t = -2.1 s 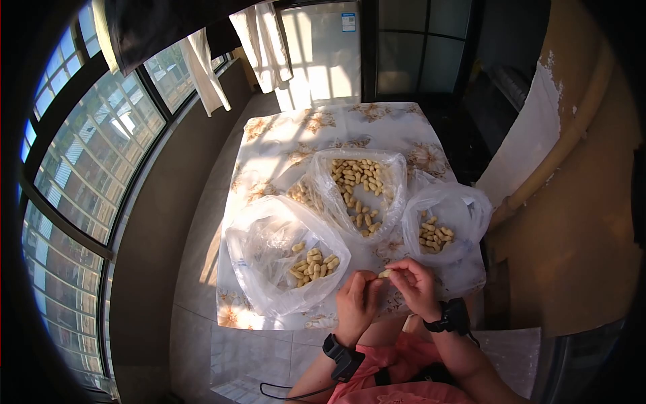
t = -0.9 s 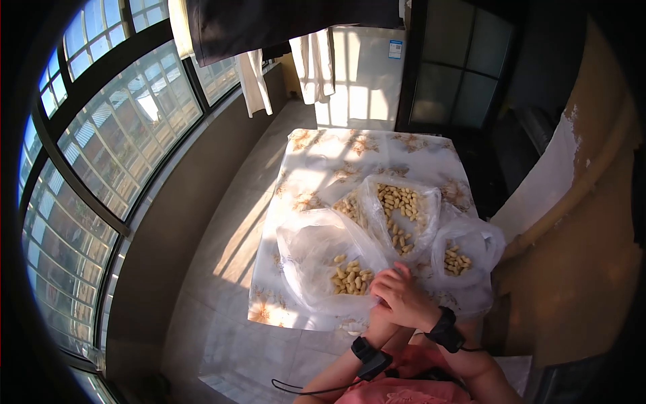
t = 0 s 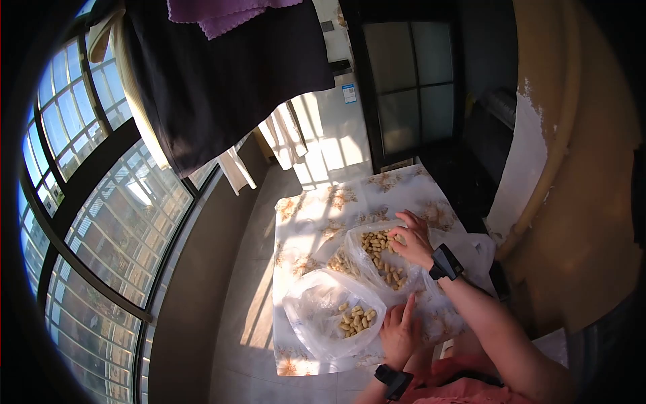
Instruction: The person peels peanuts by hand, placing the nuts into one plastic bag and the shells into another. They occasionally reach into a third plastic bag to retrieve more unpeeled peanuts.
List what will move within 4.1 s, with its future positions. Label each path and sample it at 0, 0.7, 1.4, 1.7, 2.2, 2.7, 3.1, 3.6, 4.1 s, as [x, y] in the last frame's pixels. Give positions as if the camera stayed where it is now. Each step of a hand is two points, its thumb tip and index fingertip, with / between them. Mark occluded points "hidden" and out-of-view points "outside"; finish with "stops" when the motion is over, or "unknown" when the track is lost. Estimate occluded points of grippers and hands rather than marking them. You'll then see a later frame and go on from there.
left hand: [418, 320]/[412, 296] [420, 318]/[403, 295] [418, 319]/[409, 308] [419, 319]/[411, 303] [421, 319]/[413, 305] [420, 319]/[415, 307] [420, 320]/[415, 308] [408, 314]/[405, 305] [395, 313]/[416, 305]
right hand: [393, 243]/[392, 237] [410, 245]/[407, 226] [379, 294]/[367, 287] [385, 275]/[382, 256] [387, 276]/[378, 268] [385, 270]/[380, 268] [390, 270]/[382, 270] [410, 298]/[403, 297] [410, 323]/[403, 316]

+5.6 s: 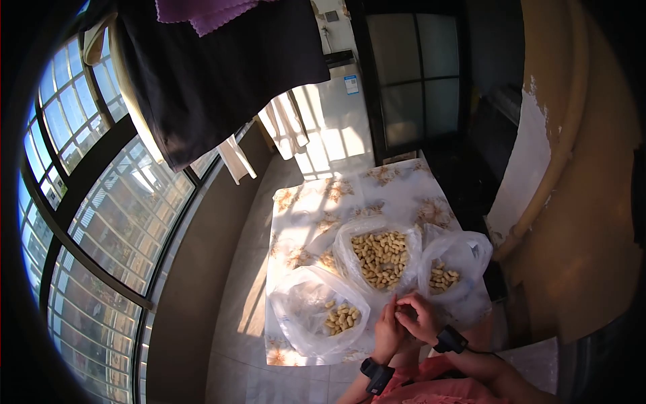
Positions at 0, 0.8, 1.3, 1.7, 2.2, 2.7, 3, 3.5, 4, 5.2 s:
left hand: [401, 312]/[395, 294] [398, 312]/[394, 306] stops

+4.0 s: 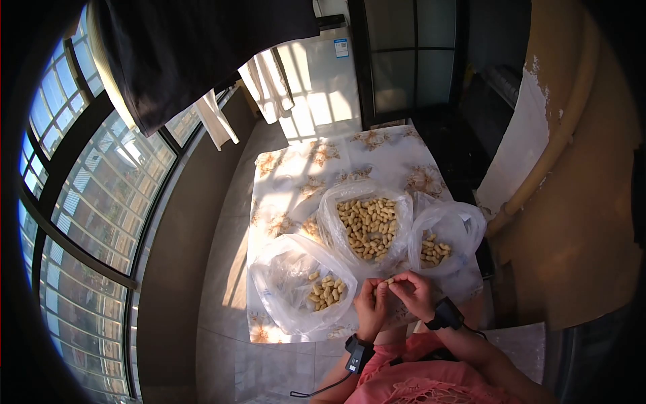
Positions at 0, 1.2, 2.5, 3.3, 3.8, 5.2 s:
right hand: [392, 284]/[393, 282] [392, 286]/[395, 279] [389, 297]/[384, 288] [393, 289]/[397, 282] [401, 282]/[401, 275] [393, 291]/[395, 282]

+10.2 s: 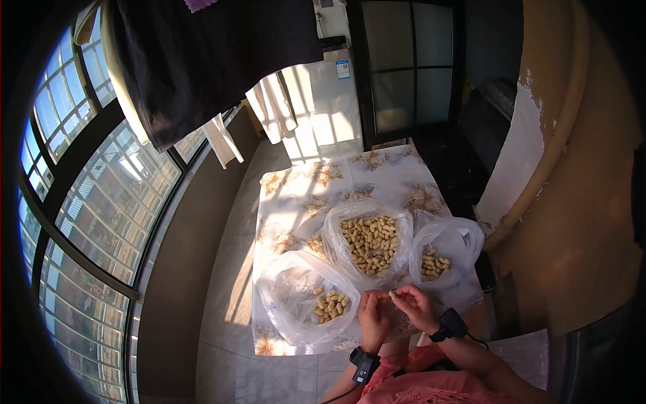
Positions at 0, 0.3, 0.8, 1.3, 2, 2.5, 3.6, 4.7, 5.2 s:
peanut in shell: [392, 294] [392, 294] [370, 308] [342, 304] hidden hidden hidden hidden hidden
right hand: [396, 300]/[395, 296] [396, 299]/[395, 295] [375, 311]/[378, 303] [349, 309]/[348, 301] [389, 289]/[387, 284] [390, 304]/[389, 295] [402, 299]/[402, 294] [399, 305]/[397, 301] [403, 293]/[400, 295]

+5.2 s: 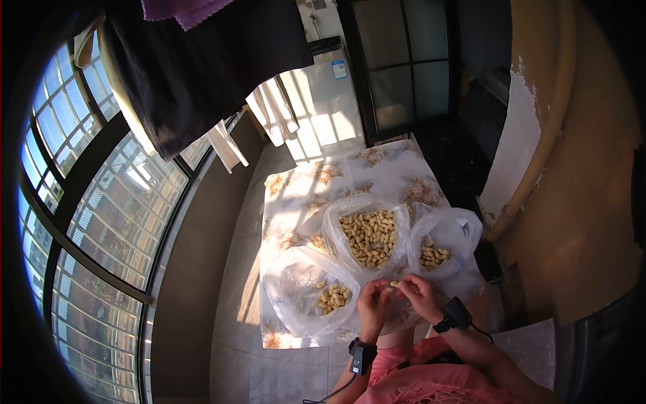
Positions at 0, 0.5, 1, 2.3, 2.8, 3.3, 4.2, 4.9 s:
peanut in shell: [395, 284] [391, 288] [393, 288] [387, 285] [390, 287] [392, 286] [426, 261] hidden
right hand: [401, 284]/[399, 286] [399, 289]/[397, 292] [399, 288]/[396, 287] [392, 285]/[391, 281] [392, 292]/[394, 286] [395, 289]/[394, 285] [426, 262]/[431, 260] [385, 303]/[383, 291]

